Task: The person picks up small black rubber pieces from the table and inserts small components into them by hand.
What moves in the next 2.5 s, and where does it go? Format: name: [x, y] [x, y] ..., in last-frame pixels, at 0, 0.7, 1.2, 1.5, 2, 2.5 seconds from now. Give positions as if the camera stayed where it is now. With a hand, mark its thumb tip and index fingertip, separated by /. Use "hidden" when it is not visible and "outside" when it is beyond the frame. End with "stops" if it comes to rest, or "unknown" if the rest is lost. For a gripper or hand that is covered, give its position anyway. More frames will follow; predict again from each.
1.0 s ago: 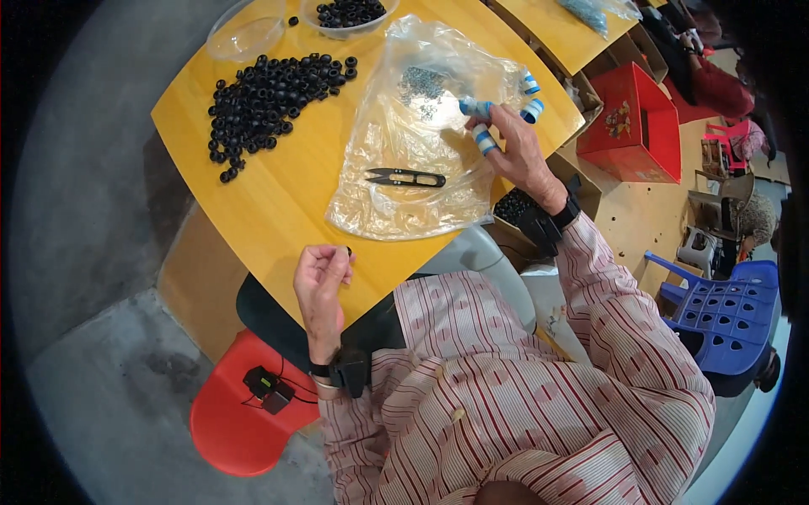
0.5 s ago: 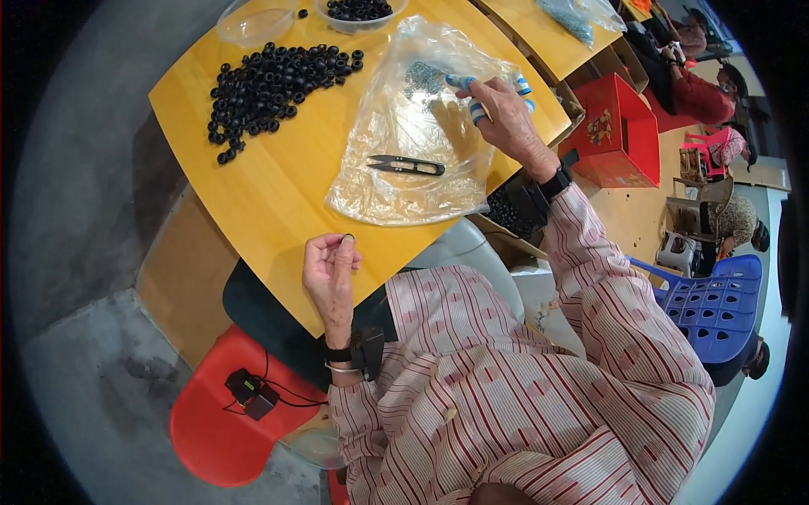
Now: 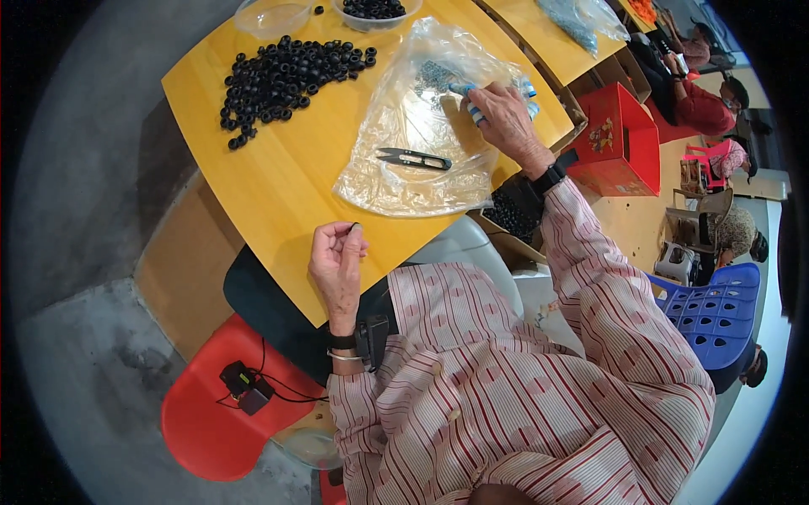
small black rubber ring: [356, 226] [340, 234] [317, 268] [321, 276] [345, 271] [356, 266]
left hand: [355, 228]/[350, 228] [333, 238]/[334, 225] [301, 278]/[318, 257] [306, 291]/[322, 266] [339, 280]/[339, 254] [360, 272]/[350, 260]
right hand: [485, 116]/[471, 101] [471, 118]/[463, 106] [472, 116]/[466, 101] [429, 145]/[420, 124] [371, 266]/[354, 249] [387, 274]/[366, 263]

